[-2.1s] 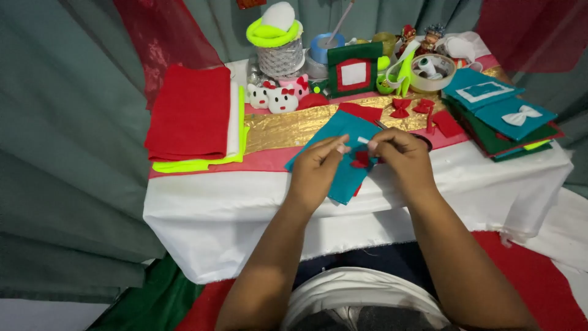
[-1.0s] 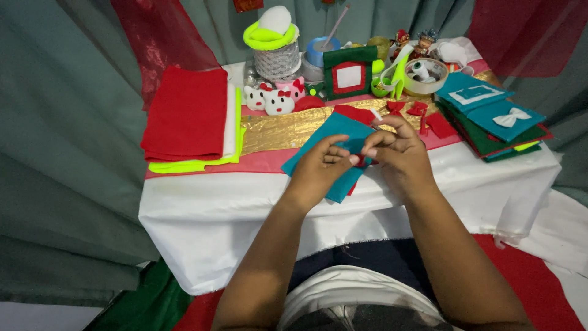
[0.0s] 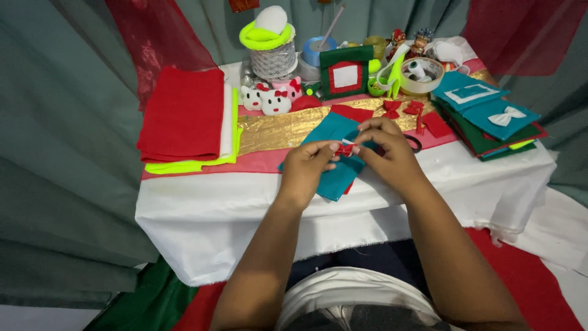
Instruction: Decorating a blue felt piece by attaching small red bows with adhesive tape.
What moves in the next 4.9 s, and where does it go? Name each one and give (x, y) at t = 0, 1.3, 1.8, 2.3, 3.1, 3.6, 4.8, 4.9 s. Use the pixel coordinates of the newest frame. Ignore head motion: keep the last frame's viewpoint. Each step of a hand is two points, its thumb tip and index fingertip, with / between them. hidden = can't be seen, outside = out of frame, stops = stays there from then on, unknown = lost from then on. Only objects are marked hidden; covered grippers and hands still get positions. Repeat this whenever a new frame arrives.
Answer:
small red bow: (345, 150) (350, 148) (342, 148) (337, 162) hidden hidden (337, 170) (337, 170)
larger red bow: (391, 109) (391, 109) (391, 109) (391, 109) (391, 109) hidden (334, 143) (333, 144)
small white tape strip: (348, 142) (356, 139) (421, 95) (439, 109) hidden hidden (375, 102) (373, 101)
left hand: (335, 145)/(338, 142) (343, 152)/(342, 147) (338, 151)/(335, 155) (327, 151)/(328, 141) (335, 160)/(342, 144) (340, 157)/(346, 145) (326, 141)/(328, 141) (325, 142)/(329, 143)
right hand: (353, 150)/(354, 143) (359, 148)/(361, 141) (401, 124)/(418, 102) (422, 121)/(458, 101) (397, 107)/(388, 74) (385, 126)/(364, 88) (358, 154)/(372, 108) (356, 153)/(370, 109)

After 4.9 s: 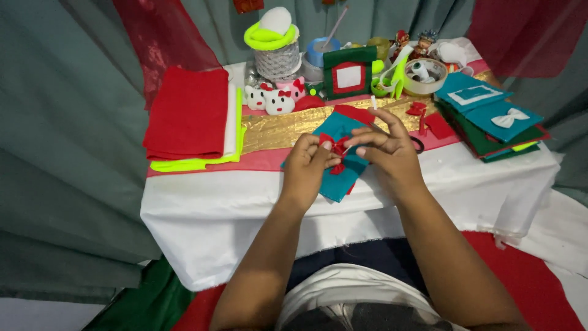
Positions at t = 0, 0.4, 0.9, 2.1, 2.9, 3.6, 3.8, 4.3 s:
larger red bow: (334, 144) (334, 146) (336, 146) (340, 148) (336, 150) (333, 148) (334, 149) (342, 153)
small white tape strip: (374, 102) (375, 101) (375, 106) (377, 102) (366, 115) (357, 113) (375, 108) (364, 113)
left hand: (327, 143)/(330, 143) (327, 145)/(330, 144) (330, 145)/(332, 143) (333, 147)/(336, 142) (335, 156)/(330, 132) (335, 155)/(334, 135) (334, 156)/(333, 133) (341, 161)/(336, 134)
right hand: (357, 154)/(371, 110) (352, 153)/(372, 109) (347, 153)/(370, 111) (351, 154)/(373, 108) (360, 146)/(366, 119) (353, 164)/(355, 117) (367, 152)/(370, 113) (353, 156)/(361, 116)

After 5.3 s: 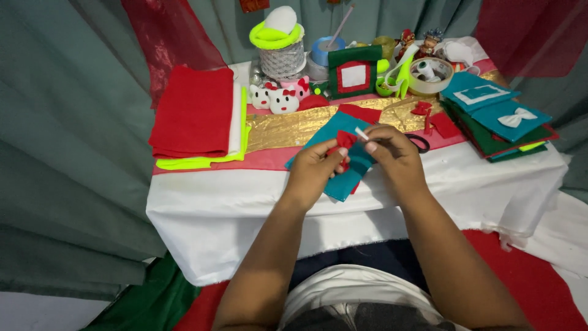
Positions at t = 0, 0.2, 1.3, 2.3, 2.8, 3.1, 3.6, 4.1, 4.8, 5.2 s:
larger red bow: (345, 144) (350, 151) (351, 151) (359, 136) (345, 144) (364, 138) stops
white tape roll: (431, 75) (431, 75) (431, 75) (431, 75) (431, 75) (431, 75) (433, 74) (349, 133) (335, 132) (348, 123)
black-handled scissors: (417, 143) (417, 143) (417, 143) (417, 143) (417, 143) (417, 143) (417, 143) (408, 142) (401, 141) (400, 136)
small white tape strip: (361, 133) (354, 143) (353, 142) hidden hidden hidden hidden hidden hidden hidden
left hand: (344, 151)/(345, 141) (351, 155)/(350, 142) (352, 156)/(350, 139) (315, 144)/(322, 128) (322, 148)/(328, 134) (337, 153)/(347, 139) (339, 152)/(346, 139) (331, 140)/(339, 131) (342, 146)/(348, 146) (346, 153)/(349, 142)
right hand: (365, 146)/(365, 139) (359, 148)/(361, 147) (354, 149)/(356, 140) (361, 160)/(347, 149) (354, 143)/(349, 113) (459, 96)/(449, 84) (447, 72)/(441, 66) (366, 155)/(363, 149) (401, 158)/(404, 137) (400, 153)/(404, 138)

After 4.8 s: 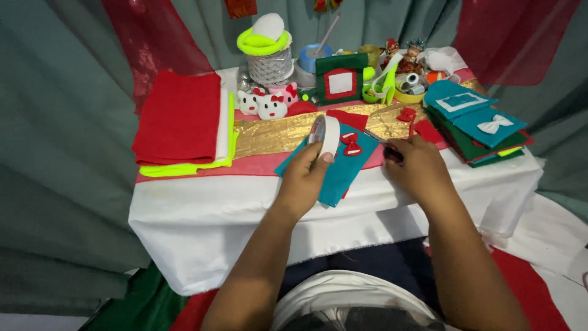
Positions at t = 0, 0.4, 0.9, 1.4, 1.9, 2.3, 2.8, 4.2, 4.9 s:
white tape roll: (323, 139) (336, 129) (347, 145) (333, 132) (341, 130) (334, 137) (332, 140) (348, 164) (352, 165)
black-handled scissors: (387, 147) (386, 142) (387, 138) (377, 135) (371, 142) (365, 145) (356, 149) (362, 143) (368, 142)
left hand: (330, 152)/(336, 152) (334, 159)/(337, 148) (331, 168)/(338, 172) (321, 150)/(332, 137) (340, 157)/(339, 149) (332, 157)/(326, 129) (331, 155)/(331, 144) (349, 180)/(342, 150) (341, 178)/(332, 158)
right hand: (387, 163)/(389, 143) (386, 159)/(389, 143) (391, 150)/(393, 138) (347, 148)/(373, 118) (340, 156)/(366, 122) (339, 160)/(359, 134) (333, 163)/(358, 128) (351, 146)/(370, 119) (351, 145)/(372, 121)

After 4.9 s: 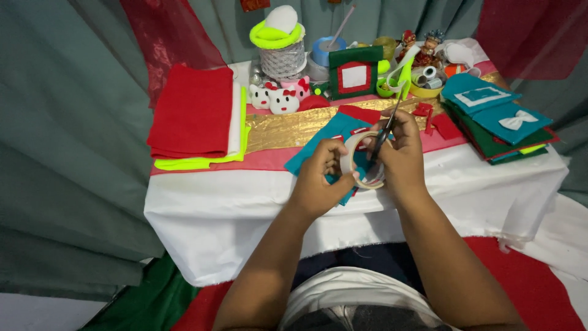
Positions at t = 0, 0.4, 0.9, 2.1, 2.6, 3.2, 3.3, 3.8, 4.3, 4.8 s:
white tape roll: (366, 160) (367, 160) (367, 159) (365, 156) (367, 155) (368, 155) (366, 155) (368, 153) (336, 139) (323, 135)
black-handled scissors: (383, 136) (385, 134) (385, 134) (386, 131) (391, 132) (388, 135) (387, 135) (391, 132) (377, 126) (357, 153)
left hand: (354, 173)/(345, 153) (354, 171)/(347, 155) (353, 168)/(347, 162) (357, 165)/(353, 146) (350, 159)/(348, 149) (348, 160)/(347, 151) (347, 159)/(341, 139) (350, 160)/(346, 138) (323, 129)/(330, 121) (323, 135)/(321, 112)
right hand: (364, 140)/(386, 115) (365, 139)/(388, 114) (365, 139)/(386, 114) (365, 135)/(384, 112) (371, 134)/(394, 112) (372, 132)/(391, 111) (370, 133)/(390, 111) (376, 131)/(393, 112) (357, 135)/(378, 107) (362, 171)/(351, 141)

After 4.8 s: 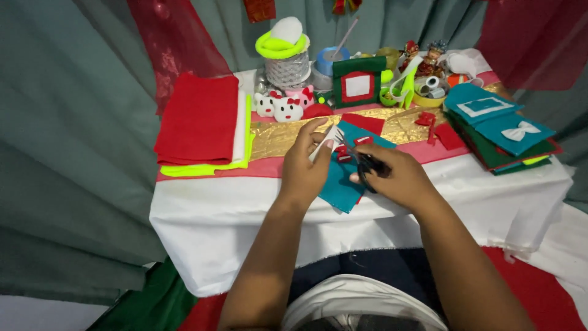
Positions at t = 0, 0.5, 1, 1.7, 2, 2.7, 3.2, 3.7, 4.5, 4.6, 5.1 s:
white tape roll: (326, 143) (332, 144) (331, 145) (331, 145) (329, 145) (331, 144) (334, 146) (334, 148) (349, 146) (349, 146) (365, 130)
black-handled scissors: (360, 161) (358, 159) (357, 159) (357, 159) (357, 158) (357, 159) (358, 162) (385, 157) (370, 151) (370, 150) (396, 136)
left hand: (327, 143)/(324, 120) (332, 144)/(331, 118) (332, 144)/(329, 118) (332, 144)/(328, 118) (332, 144)/(329, 118) (332, 144)/(335, 125) (333, 145)/(334, 124) (333, 148)/(332, 122) (348, 151)/(336, 145) (347, 150)/(336, 147) (325, 139)/(326, 141)
right hand: (365, 179)/(354, 149) (367, 178)/(355, 149) (365, 180)/(354, 152) (359, 180)/(354, 152) (365, 179)/(354, 153) (364, 176)/(356, 150) (359, 185)/(356, 154) (366, 167)/(378, 137) (372, 162)/(373, 135) (372, 162)/(374, 136) (392, 154)/(397, 122)

